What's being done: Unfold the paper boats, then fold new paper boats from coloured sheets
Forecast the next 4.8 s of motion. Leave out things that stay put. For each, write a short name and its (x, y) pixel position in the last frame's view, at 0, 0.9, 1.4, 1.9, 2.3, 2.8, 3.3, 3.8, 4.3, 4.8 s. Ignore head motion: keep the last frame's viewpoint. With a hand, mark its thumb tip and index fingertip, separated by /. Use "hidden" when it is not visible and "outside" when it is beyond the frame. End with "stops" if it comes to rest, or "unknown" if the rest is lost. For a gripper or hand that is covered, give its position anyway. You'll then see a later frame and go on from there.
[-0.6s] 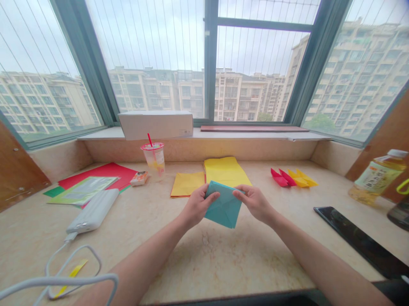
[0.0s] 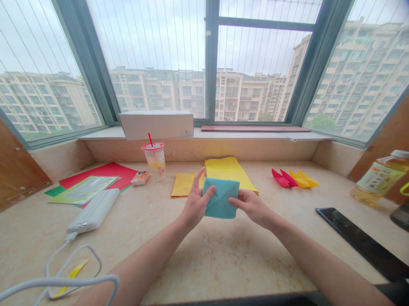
turquoise paper boat: (221, 198) (220, 188) (220, 193) (221, 193) (220, 192) (223, 199) (225, 196) (225, 198) (226, 192) (225, 204)
left hand: (216, 186)/(209, 174) (223, 194)/(229, 199) (221, 192)/(222, 196) (220, 192)/(213, 187) (223, 194)/(221, 193) (226, 202)/(231, 196) (225, 201)/(228, 196) (225, 200)/(221, 192) (227, 201)/(217, 186) (227, 199)/(225, 199)
right hand: (230, 200)/(222, 198) (231, 197)/(229, 186) (232, 197)/(234, 203) (232, 199)/(237, 204) (230, 202)/(232, 203) (232, 206)/(222, 192) (233, 201)/(225, 189) (232, 199)/(228, 195) (231, 199)/(234, 197) (227, 203)/(232, 194)

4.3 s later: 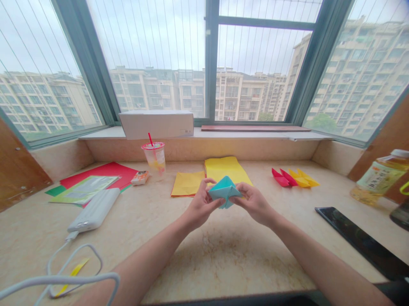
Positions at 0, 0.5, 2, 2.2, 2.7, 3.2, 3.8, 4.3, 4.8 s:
turquoise paper boat: (226, 191) (225, 203) (227, 208) (227, 209) (230, 213) (232, 203) (238, 193) (238, 201) (231, 213)
left hand: (226, 200)/(217, 186) (226, 199)/(225, 198) (231, 210)/(227, 192) (230, 208)/(226, 194) (230, 207)/(226, 200) (223, 195)/(220, 192) (224, 196)/(220, 202) (226, 201)/(226, 212) (231, 209)/(229, 214)
right hand: (231, 198)/(234, 197) (227, 202)/(232, 193) (228, 201)/(232, 209) (229, 201)/(233, 210) (229, 204)/(236, 212) (240, 187)/(239, 195) (257, 176)/(249, 180) (255, 180)/(247, 185) (247, 193)/(239, 196)

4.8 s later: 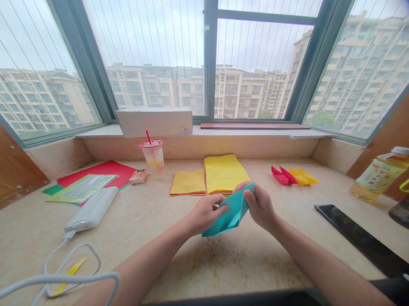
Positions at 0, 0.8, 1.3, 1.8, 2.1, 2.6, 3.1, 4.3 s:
turquoise paper boat: (230, 212) (235, 204) (233, 192) (226, 197) (226, 202) (233, 191) (234, 187) (236, 197)
left hand: (230, 208)/(228, 213) (243, 230)/(237, 200) (234, 206)/(233, 197) (227, 196)/(226, 198) (228, 198)/(227, 207) (234, 206)/(232, 204) (230, 203)/(226, 210) (228, 214)/(223, 221)
right hand: (246, 191)/(238, 194) (247, 187)/(245, 189) (242, 186)/(239, 183) (232, 199)/(228, 190) (230, 199)/(228, 191) (234, 189)/(235, 182) (241, 181)/(239, 182) (248, 183)/(237, 187)

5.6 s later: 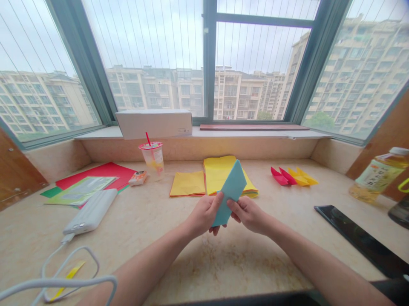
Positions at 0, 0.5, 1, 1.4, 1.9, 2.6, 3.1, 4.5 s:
turquoise paper boat: (229, 192) (223, 188) (222, 193) (222, 201) (221, 207) (220, 210) (219, 208) (227, 207)
left hand: (224, 192)/(230, 218) (213, 187)/(226, 207) (226, 197)/(228, 192) (224, 194)/(230, 190) (222, 191)/(234, 196) (222, 192)/(233, 207) (225, 192)/(238, 203) (230, 206)/(231, 200)
right hand: (228, 202)/(234, 221) (230, 195)/(227, 202) (230, 197)/(221, 187) (229, 201)/(221, 192) (230, 208)/(225, 201) (230, 199)/(228, 209) (232, 203)/(222, 194) (230, 200)/(223, 195)

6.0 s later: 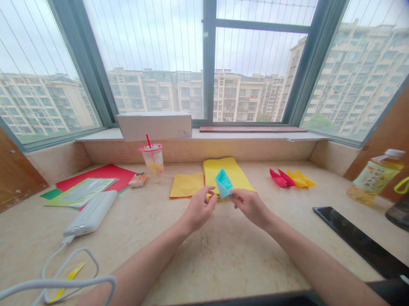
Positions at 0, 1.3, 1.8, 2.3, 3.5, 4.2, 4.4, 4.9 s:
turquoise paper boat: (224, 184) hidden hidden (270, 159) stops
creased yellow paper sheet: (231, 171) (231, 171) (231, 171) (231, 171) (227, 176) (226, 175) (224, 176) (218, 204)
left hand: (218, 196)/(218, 190) (221, 208)/(221, 216) (222, 206)/(220, 213) (217, 202)/(213, 210) (193, 192)/(191, 184) (199, 189)/(201, 180) (200, 184)/(201, 182) (204, 187)/(205, 180)

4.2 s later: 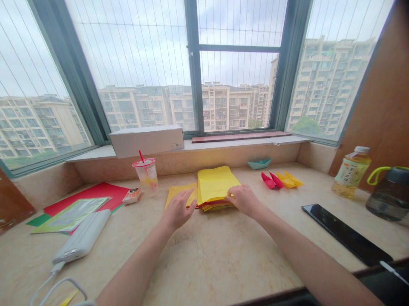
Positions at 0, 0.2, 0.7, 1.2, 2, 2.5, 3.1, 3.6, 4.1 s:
creased yellow paper sheet: (218, 184) (216, 185) (211, 212) (217, 205) (214, 202) (216, 202) (214, 207) (222, 206) (214, 197)
left hand: (194, 200)/(195, 191) (194, 194)/(195, 192) (197, 197)/(199, 190) (199, 196)/(199, 188) (197, 193)/(195, 185) (199, 194)/(197, 186) (194, 191)/(198, 188) (201, 199)/(199, 185) (198, 194)/(196, 189)
right hand: (227, 196)/(228, 199) (222, 197)/(224, 202) (221, 207)/(221, 210) (234, 183)/(232, 176) (231, 193)/(224, 188) (231, 195)/(225, 191) (230, 198)/(225, 192) (234, 190)/(230, 177) (238, 179)/(227, 182)

